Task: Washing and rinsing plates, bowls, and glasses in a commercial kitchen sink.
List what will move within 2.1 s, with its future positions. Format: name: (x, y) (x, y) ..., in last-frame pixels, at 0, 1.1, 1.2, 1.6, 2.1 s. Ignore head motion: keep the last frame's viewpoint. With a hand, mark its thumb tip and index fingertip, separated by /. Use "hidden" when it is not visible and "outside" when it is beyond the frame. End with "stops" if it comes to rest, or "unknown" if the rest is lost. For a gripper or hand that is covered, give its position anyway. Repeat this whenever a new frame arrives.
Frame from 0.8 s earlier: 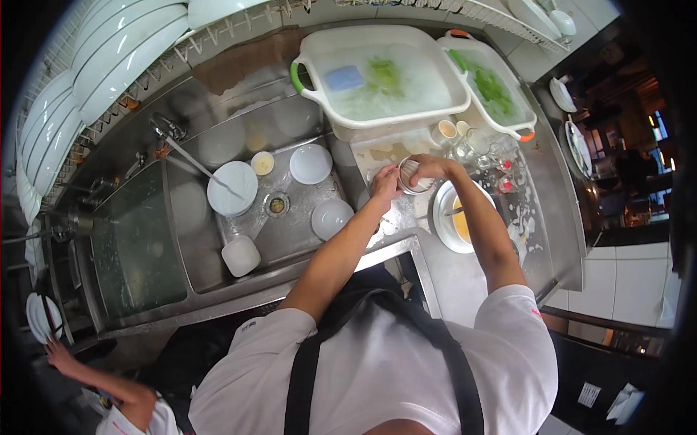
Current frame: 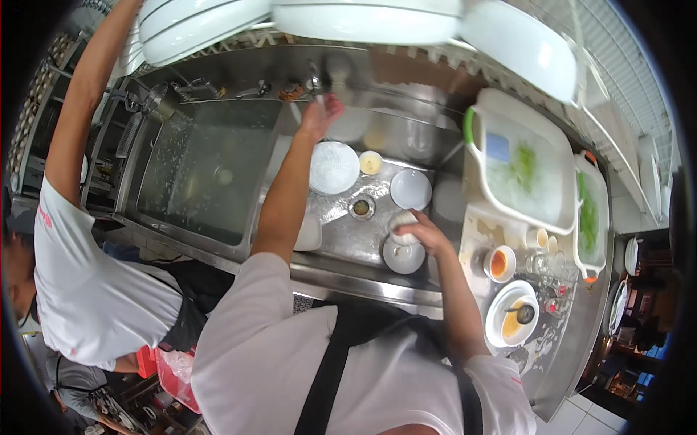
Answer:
stack of small white ramekins: (403, 226) (318, 133) (314, 135) (318, 143) (311, 146)
left hand: (324, 102)/(331, 100) (316, 117)/(327, 117) (306, 121)/(321, 120) (310, 127)/(328, 125) (296, 135)/(314, 132)
right hand: (397, 228)/(403, 209) (318, 125)/(321, 111) (311, 133)/(314, 120) (333, 124)/(332, 115) (329, 117)/(328, 111)

